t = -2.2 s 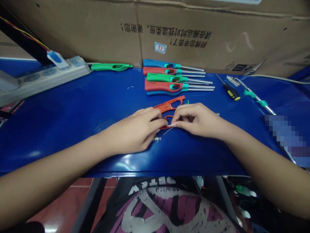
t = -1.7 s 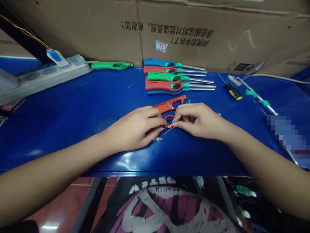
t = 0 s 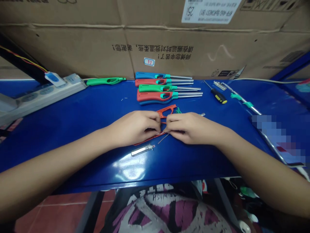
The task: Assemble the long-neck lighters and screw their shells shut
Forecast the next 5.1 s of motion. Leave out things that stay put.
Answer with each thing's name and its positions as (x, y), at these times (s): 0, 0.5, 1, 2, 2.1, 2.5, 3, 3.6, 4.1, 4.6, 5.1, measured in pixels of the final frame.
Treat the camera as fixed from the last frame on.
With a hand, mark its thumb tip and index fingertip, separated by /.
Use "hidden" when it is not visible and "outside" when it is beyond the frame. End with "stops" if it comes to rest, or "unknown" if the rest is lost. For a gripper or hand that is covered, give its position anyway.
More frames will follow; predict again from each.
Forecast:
red lighter shell half with metal neck and wires: (162, 129) (164, 130) (164, 130) (164, 130) (164, 131) (164, 132) (164, 132) (161, 135) (158, 137) stops
left hand: (159, 133)/(160, 136) (162, 134)/(166, 136) (161, 133)/(165, 136) (162, 133)/(164, 135) (162, 134)/(165, 135) (162, 134)/(164, 136) (161, 134)/(165, 136) (159, 135)/(158, 134) (149, 136)/(157, 136) (155, 134)/(157, 135) (156, 136)/(156, 134)
right hand: (171, 132)/(165, 136) (168, 135)/(170, 133) (170, 132)/(168, 135) (168, 131)/(168, 133) (168, 131)/(168, 133) (167, 134)/(168, 134) (168, 132)/(169, 133) (165, 136)/(169, 138) (164, 137)/(164, 139) (164, 134)/(163, 137) (163, 133)/(161, 139)

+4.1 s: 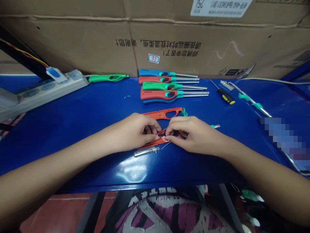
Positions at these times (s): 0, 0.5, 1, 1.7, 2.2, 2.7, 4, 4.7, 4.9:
red lighter shell half with metal neck and wires: (162, 137) (160, 136) (161, 137) (166, 131) (167, 131) (166, 131) (168, 132) stops
left hand: (153, 137)/(161, 137) (159, 135)/(161, 135) (160, 137)/(160, 134) (162, 137)/(166, 134) (164, 139)/(167, 139) (163, 139)/(171, 139) stops
right hand: (169, 138)/(169, 140) (168, 134)/(168, 138) (168, 134)/(165, 139) (175, 133)/(172, 132) (173, 128)/(174, 128) (174, 134)/(173, 136) stops

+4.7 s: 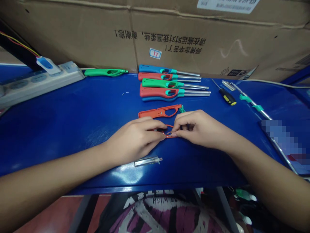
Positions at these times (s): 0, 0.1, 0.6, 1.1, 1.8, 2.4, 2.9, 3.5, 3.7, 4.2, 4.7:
red lighter shell half with metal neck and wires: (168, 131) (169, 131) (174, 133) (174, 132) (174, 131) (174, 131) (174, 131) (172, 130) (173, 130) (171, 130) (164, 130)
small green plastic trigger: (182, 109) (182, 109) (182, 109) (182, 109) (185, 113) (191, 112) (185, 115) (182, 116) (182, 117) (179, 118) (170, 128)
left hand: (164, 139)/(168, 140) (164, 139)/(169, 140) (161, 141)/(171, 137) (158, 140)/(171, 137) (162, 138)/(173, 133) (163, 137)/(175, 133) (165, 133)/(174, 128) (167, 128)/(169, 130) (169, 135)/(170, 136) (166, 140)/(167, 137) (161, 134)/(163, 127)
right hand: (172, 134)/(175, 137) (172, 134)/(175, 137) (218, 91)/(214, 91) (234, 98)/(237, 93) (187, 109)/(188, 101) (193, 112)/(186, 110) (187, 114)/(180, 115) (179, 114)/(181, 117) (180, 112)/(184, 117) (181, 122)/(185, 123) (179, 129)/(176, 131)

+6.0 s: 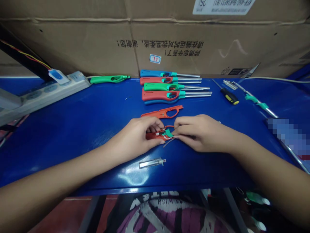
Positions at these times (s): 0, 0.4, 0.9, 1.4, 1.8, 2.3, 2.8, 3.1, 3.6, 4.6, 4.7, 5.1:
red lighter shell half with metal neck and wires: (164, 134) (165, 133) (166, 133) (169, 130) (168, 131) (168, 131) (161, 132) (166, 131) stops
left hand: (165, 140)/(164, 132) (167, 140)/(170, 133) (167, 137)/(169, 136) (167, 134)/(168, 131) (164, 130)/(165, 133) (164, 130)/(165, 134) (156, 138)/(159, 133) (157, 138)/(159, 135) (158, 138)/(160, 134) (158, 136)/(163, 135) (158, 136)/(166, 135) (158, 138)/(172, 137)
right hand: (178, 136)/(177, 139) (174, 138)/(172, 129) (175, 138)/(171, 133) (178, 137)/(170, 129) (175, 136)/(171, 129) (170, 134)/(174, 129) (174, 137)/(169, 135) (173, 127)/(175, 127) (186, 134)/(185, 132) (181, 135)/(180, 135) (181, 138)/(181, 138) (178, 136)/(180, 135)

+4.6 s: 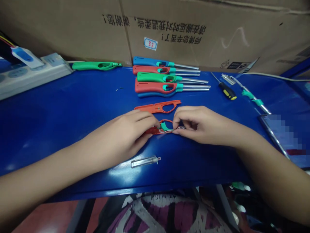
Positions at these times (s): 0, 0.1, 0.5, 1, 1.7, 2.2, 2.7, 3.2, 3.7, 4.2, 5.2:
left hand: (152, 133)/(158, 131) (152, 133)/(162, 132) (152, 135)/(168, 134) (151, 135)/(168, 135) (148, 140)/(162, 136) (147, 142)/(162, 135) (148, 139)/(162, 137) (150, 138)/(164, 137) (149, 137)/(166, 137) (150, 137)/(167, 137) (150, 137)/(169, 136)
right hand: (177, 131)/(176, 132) (177, 135)/(177, 135) (175, 132)/(176, 131) (174, 129)/(177, 130) (180, 137)/(175, 137) (180, 140)/(172, 137) (177, 146)/(171, 141) (177, 148)/(168, 140) (176, 149)/(168, 141) (176, 150)/(169, 142) (179, 135)/(170, 133)

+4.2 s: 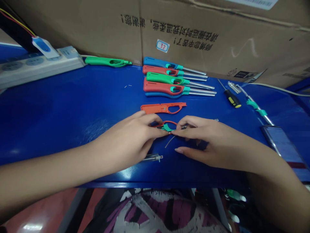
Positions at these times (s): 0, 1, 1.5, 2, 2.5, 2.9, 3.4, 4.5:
red lighter shell half with metal neck and wires: (168, 127) (167, 127) (169, 128) (161, 131) (163, 129) (167, 130) stops
small green plastic trigger: (167, 127) (167, 128) (169, 127) (168, 127) (169, 128) (172, 128) (174, 128) (174, 130)
clear gas tank with valve: (151, 157) (151, 157) (151, 157) (151, 157) (153, 143) (157, 125) (160, 127) (160, 129)
left hand: (155, 135)/(171, 136) (155, 135)/(172, 136) (161, 139)/(173, 135) (148, 161)/(143, 160) (157, 146)/(156, 146) (165, 128)/(162, 128) (167, 131)/(163, 129) (169, 133)/(164, 132)
right hand: (179, 150)/(172, 141) (183, 135)/(174, 133) (173, 128)/(177, 131) (175, 141)/(171, 140) (172, 131)/(172, 134) (172, 127)/(173, 124) (173, 125)/(170, 126) (171, 129)/(172, 130)

